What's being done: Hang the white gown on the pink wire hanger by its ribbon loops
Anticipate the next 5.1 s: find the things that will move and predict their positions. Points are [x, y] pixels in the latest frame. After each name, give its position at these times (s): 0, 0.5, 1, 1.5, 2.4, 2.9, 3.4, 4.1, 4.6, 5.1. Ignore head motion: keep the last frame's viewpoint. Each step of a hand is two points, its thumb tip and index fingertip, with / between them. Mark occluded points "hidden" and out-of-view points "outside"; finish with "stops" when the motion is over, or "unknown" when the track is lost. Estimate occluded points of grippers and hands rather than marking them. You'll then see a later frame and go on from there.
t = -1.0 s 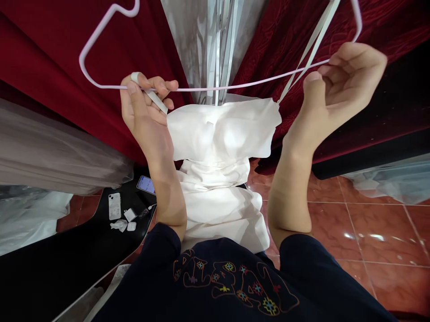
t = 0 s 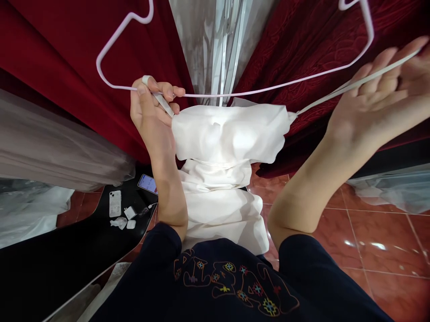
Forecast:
pink wire hanger: [228, 95] [234, 94] [251, 99] [254, 102] [234, 94] [239, 97] [240, 95] [243, 99] stops
left hand: [139, 79]/[158, 93] [145, 84]/[163, 93] [122, 100]/[111, 81] [111, 26]/[115, 25] [124, 79]/[139, 93] [128, 77]/[135, 91] [131, 79]/[141, 91] [175, 100]/[187, 101] [89, 53]/[113, 30] [159, 94]/[179, 95]
right hand: [407, 80]/[427, 39] [299, 84]/[281, 68] [340, 81]/[316, 77] [325, 83]/[303, 83] unknown

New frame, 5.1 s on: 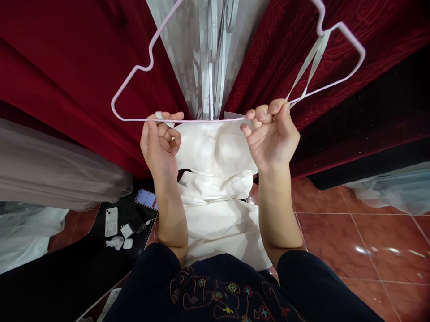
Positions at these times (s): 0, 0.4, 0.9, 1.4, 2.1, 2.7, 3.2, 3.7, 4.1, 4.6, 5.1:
pink wire hanger: [225, 120] [224, 122] [224, 118] [223, 116] [223, 117] [229, 112] [237, 120] [231, 123] [223, 126] [227, 122] [225, 122]
left hand: [151, 119]/[169, 119] [150, 117]/[166, 126] [148, 114]/[162, 124] [148, 114]/[165, 123] [149, 116]/[165, 123] [155, 115]/[171, 121] [125, 120]/[113, 105] unknown

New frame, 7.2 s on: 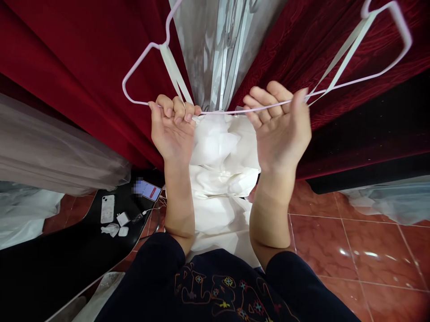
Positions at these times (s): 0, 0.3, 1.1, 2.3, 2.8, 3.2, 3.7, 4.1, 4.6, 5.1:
pink wire hanger: [235, 112] [237, 120] [238, 117] [232, 115] [234, 112] [234, 113] [242, 113] [251, 111] [247, 118] [252, 117]
left hand: [150, 97]/[170, 119] [155, 103]/[175, 123] [154, 110]/[188, 111] [150, 106]/[169, 120] [154, 104]/[172, 120] [153, 104]/[171, 119] [157, 106]/[172, 120] [160, 106]/[175, 121] [149, 125]/[138, 100] [160, 87]/[149, 67]
right hand: [313, 89]/[275, 93] [343, 102]/[281, 124] [343, 94]/[284, 122] [322, 95]/[283, 109] [310, 106]/[309, 93] [325, 98]/[309, 117] outside [381, 90]/[367, 69] [361, 89]/[338, 97] [363, 85]/[339, 94]

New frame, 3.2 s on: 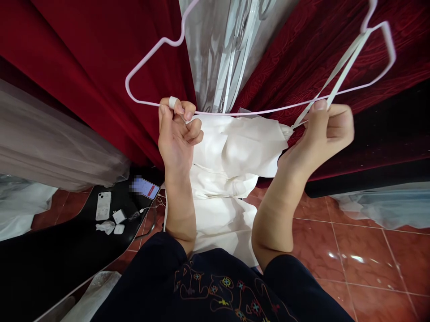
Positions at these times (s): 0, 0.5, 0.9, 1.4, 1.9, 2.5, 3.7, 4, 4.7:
pink wire hanger: [242, 114] [249, 114] [258, 113] [252, 120] [256, 119] [262, 117] [256, 117] [250, 116] [248, 113]
left hand: [163, 100]/[180, 117] [166, 103]/[180, 117] [169, 103]/[184, 118] [156, 121]/[150, 95] [172, 84]/[163, 63] [151, 74]/[169, 87] [133, 92]/[156, 104] [127, 91]/[151, 104] [130, 92]/[158, 107]
right hand: [328, 104]/[311, 122] outside [379, 100]/[367, 79] [360, 98]/[339, 104] [362, 94]/[339, 102] [357, 94]/[341, 100] unknown

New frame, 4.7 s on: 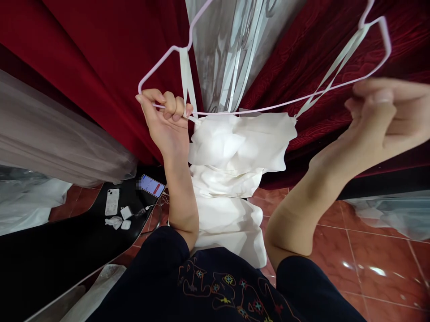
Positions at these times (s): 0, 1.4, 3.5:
pink wire hanger: [252, 111] [260, 118] [249, 114]
left hand: [136, 92]/[163, 106] [112, 64]/[144, 40] [142, 98]/[171, 122]

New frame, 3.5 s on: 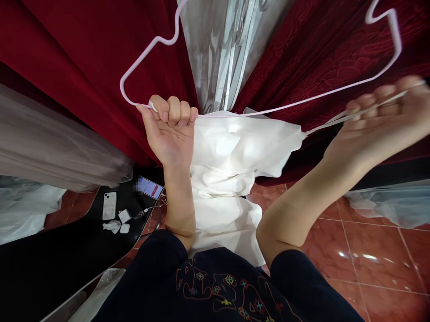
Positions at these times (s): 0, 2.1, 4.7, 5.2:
pink wire hanger: [245, 115] [267, 115] [247, 108] [248, 106]
left hand: [134, 100]/[165, 125] [175, 58]/[187, 64] [138, 91]/[154, 103] [140, 91]/[158, 105]
right hand: [417, 91]/[377, 92] [400, 81]/[357, 94] [401, 18]/[367, 30] [347, 96]/[354, 88]

